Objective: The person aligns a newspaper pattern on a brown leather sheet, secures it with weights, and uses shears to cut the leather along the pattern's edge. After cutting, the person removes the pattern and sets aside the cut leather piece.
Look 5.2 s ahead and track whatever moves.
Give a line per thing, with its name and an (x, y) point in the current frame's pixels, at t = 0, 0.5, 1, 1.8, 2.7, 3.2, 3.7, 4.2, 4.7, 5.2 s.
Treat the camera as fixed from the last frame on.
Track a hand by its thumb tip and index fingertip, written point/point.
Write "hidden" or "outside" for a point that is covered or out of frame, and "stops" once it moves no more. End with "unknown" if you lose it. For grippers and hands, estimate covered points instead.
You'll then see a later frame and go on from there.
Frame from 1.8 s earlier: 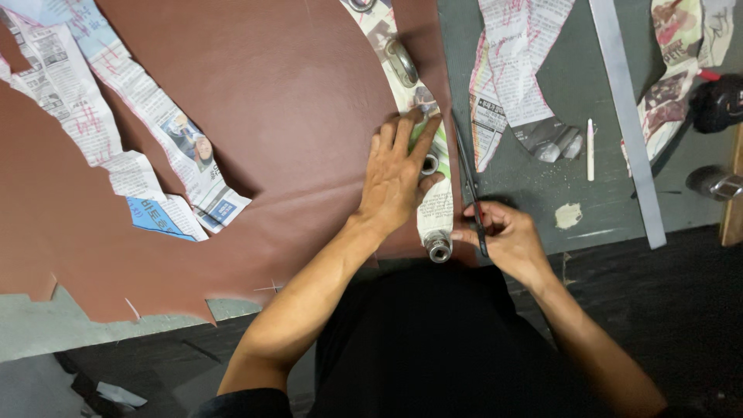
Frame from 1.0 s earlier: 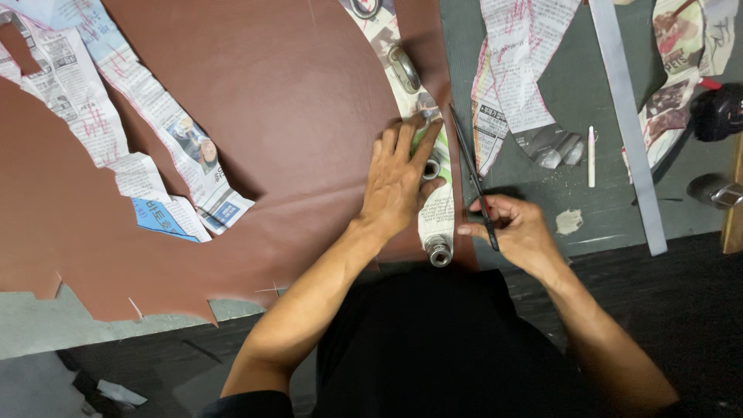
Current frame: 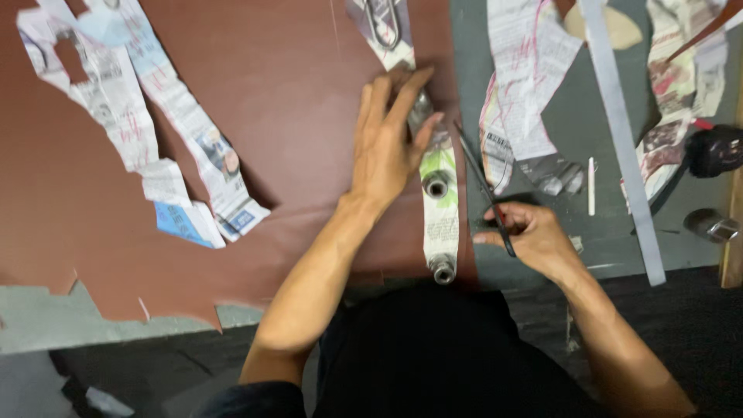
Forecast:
black shears with red handles: (485, 189) (488, 189) (488, 186) (485, 170) (471, 157) (462, 152) (449, 145) (440, 134) (434, 120) (430, 101)
yellow-labelled padlock: (416, 107) (390, 114) (395, 112) stops
left hand: (444, 119)/(428, 62) (381, 147)/(364, 107) (411, 140)/(375, 80) (425, 140)/(405, 69) (424, 140)/(407, 66) (423, 140)/(404, 66) (420, 138)/(399, 64) (419, 139)/(394, 63) (419, 139)/(391, 59) (417, 138)/(390, 58)
right hand: (476, 240)/(485, 221) (481, 239)/(489, 219) (482, 236)/(487, 215) (482, 219)/(491, 202) (465, 208)/(477, 195) (452, 203)/(466, 191) (435, 195)/(444, 184) (424, 183)/(430, 176) (417, 169)/(424, 163) (413, 150)/(418, 144)

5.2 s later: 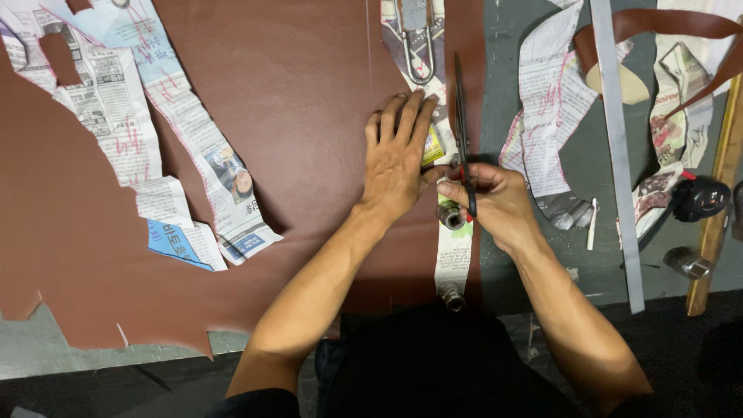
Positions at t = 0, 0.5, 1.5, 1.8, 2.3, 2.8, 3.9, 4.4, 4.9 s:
black shears with red handles: (463, 142) (461, 124) (460, 89) (461, 84) (460, 66) (461, 60) (526, 101) (548, 131) (548, 131)
silver long-shackle padlock: (417, 35) (417, 35) (417, 35) (417, 35) (417, 35) (417, 35) (417, 35) (417, 17) (426, 16)
left hand: (446, 176)/(432, 99) (438, 176)/(430, 99) (447, 177)/(430, 99) (448, 175)/(431, 99) (446, 175)/(427, 100) (448, 179)/(430, 100) outside (389, 0)/outside outside
right hand: (443, 188)/(446, 181) (438, 170)/(442, 165) (436, 130)/(441, 128) (435, 124)/(440, 124) (432, 105)/(438, 104) (438, 103)/(443, 102) (505, 126)/(533, 88) (399, 37)/outside (420, 40)/outside

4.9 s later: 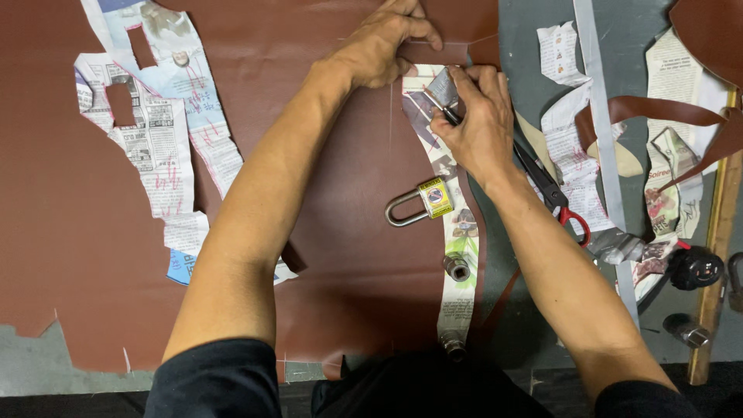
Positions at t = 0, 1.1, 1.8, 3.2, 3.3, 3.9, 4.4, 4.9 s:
black shears with red handles: (550, 192) (550, 192) (550, 192) (552, 216) (555, 216) (578, 284) (513, 306) (510, 316)
yellow-labelled padlock: (425, 201) (440, 207) (454, 191) (454, 161) (454, 161) (454, 161) hidden hidden
steel socket weight: (456, 268) (456, 268) (456, 268) (473, 261) stops
left hand: (410, 77)/(435, 46) (435, 195)/(428, 168) (463, 244)/(477, 191) (483, 307)/(487, 278) (468, 315)/(470, 290) (433, 387)/(439, 378) (471, 401)/(459, 383) (470, 396)/(457, 379)
right hand: (438, 115)/(453, 66) (482, 225)/(487, 204) (517, 309)/(522, 292) (556, 274)/(576, 237) (560, 273)/(582, 231) (579, 362)/(611, 306) (499, 371)/(523, 343) (504, 385)/(526, 357)

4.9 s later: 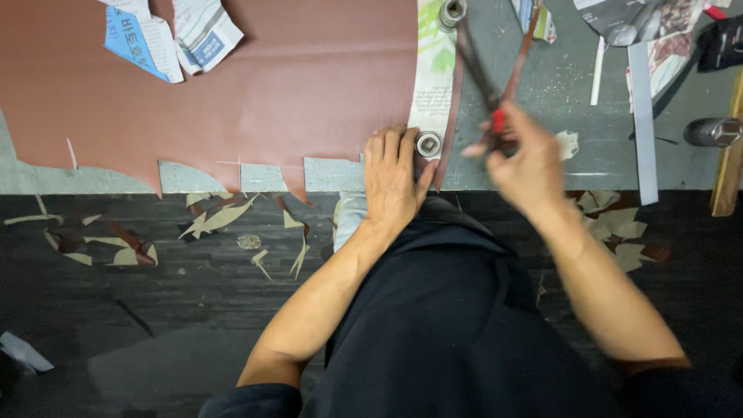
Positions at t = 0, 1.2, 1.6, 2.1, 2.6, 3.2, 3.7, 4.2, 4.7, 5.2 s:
black shears with red handles: (490, 100) (508, 221) (503, 214) (498, 215) (495, 216) (490, 216) (490, 215) (483, 210) (477, 208) (470, 203)
left hand: (433, 164)/(415, 127) (386, 156)/(404, 132) stops
right hand: (473, 152)/(499, 103) (530, 272)/(519, 250) (522, 258)/(513, 233) (518, 261)/(510, 237) (511, 263)/(507, 241) (508, 262)/(503, 239) (506, 260)/(502, 238) (500, 256)/(497, 236) (494, 253)/(493, 235) (484, 249)/(486, 231)

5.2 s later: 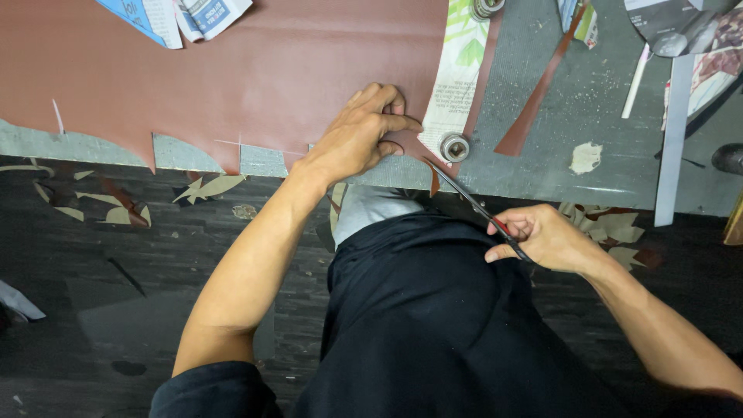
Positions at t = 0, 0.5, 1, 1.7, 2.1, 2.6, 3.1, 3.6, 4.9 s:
black shears with red handles: (478, 209) (471, 204) (463, 200) (441, 204) (393, 212) (364, 207) (360, 205) (367, 195) (393, 165)
left hand: (399, 159)/(420, 128) (399, 157)/(420, 128) (395, 159)/(419, 126) (390, 136)/(413, 123) (376, 127)/(407, 120) (374, 125)/(403, 118) (375, 129)/(408, 118) (371, 129)/(407, 113) (375, 122)/(374, 116)
right hand: (489, 259)/(491, 240) (480, 254)/(483, 235) (469, 250)/(476, 233) (441, 255)/(445, 240) (370, 257)/(374, 240) (326, 237)/(339, 228) (320, 230)/(336, 222) (327, 223)/(343, 216) (356, 197)/(372, 190)

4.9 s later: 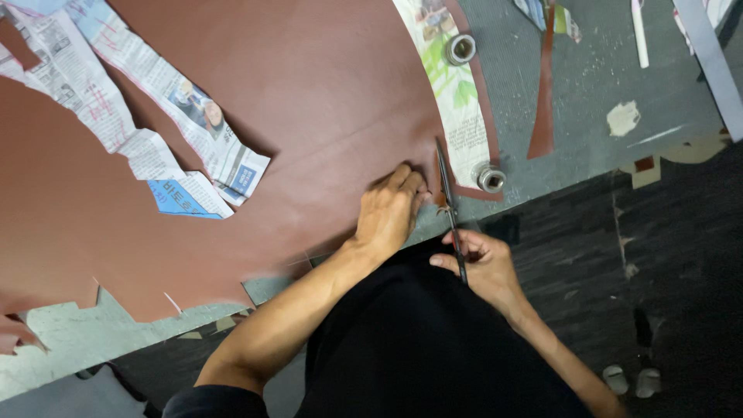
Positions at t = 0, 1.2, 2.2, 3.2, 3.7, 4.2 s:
black shears with red handles: (450, 212) (453, 166) (452, 120) (441, 79) (434, 55) (428, 36)
left hand: (422, 194)/(419, 190) (418, 190)/(416, 188) (416, 184)/(416, 182) stops
right hand: (434, 258)/(443, 243) (442, 219)/(449, 206) (450, 173)/(452, 168) (441, 134)/(446, 130) (438, 112)/(442, 107) (433, 94)/(439, 91)

